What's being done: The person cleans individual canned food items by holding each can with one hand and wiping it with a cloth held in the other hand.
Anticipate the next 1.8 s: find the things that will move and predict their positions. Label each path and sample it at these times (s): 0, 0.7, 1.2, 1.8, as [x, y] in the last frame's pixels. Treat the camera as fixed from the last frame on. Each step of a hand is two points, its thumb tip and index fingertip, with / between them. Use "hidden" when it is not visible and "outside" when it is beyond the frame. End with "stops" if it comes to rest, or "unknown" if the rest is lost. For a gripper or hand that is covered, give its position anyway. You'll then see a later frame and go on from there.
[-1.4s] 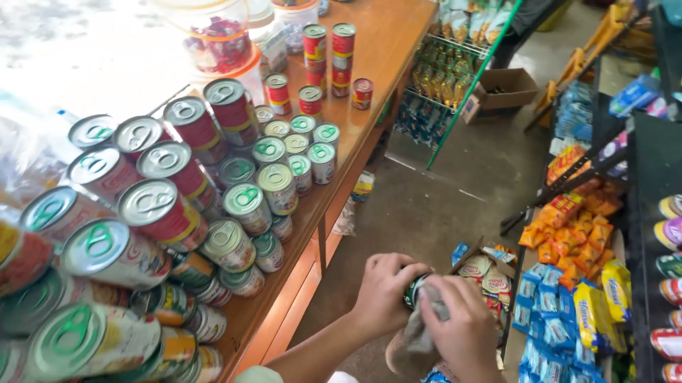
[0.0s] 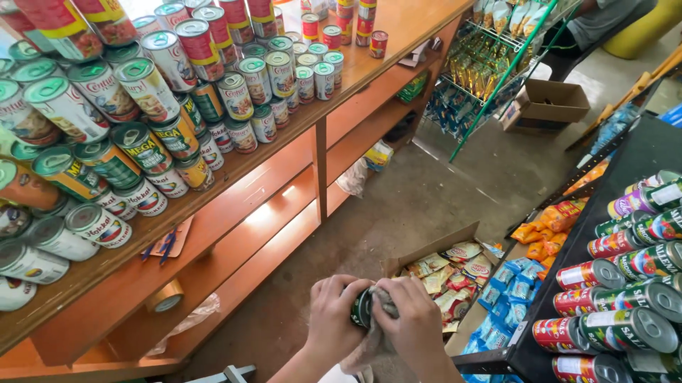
dark green food can: [363, 307] [379, 307] [379, 328] [370, 323]
gray wiping cloth: [376, 328] [389, 338] [392, 350] [386, 350]
left hand: [367, 312]/[370, 284] [376, 312]/[383, 286] [383, 334]/[391, 304] [373, 323]/[376, 300]
right hand: [375, 301]/[380, 285] [381, 331]/[387, 317] [391, 335]/[396, 315] [388, 339]/[392, 316]

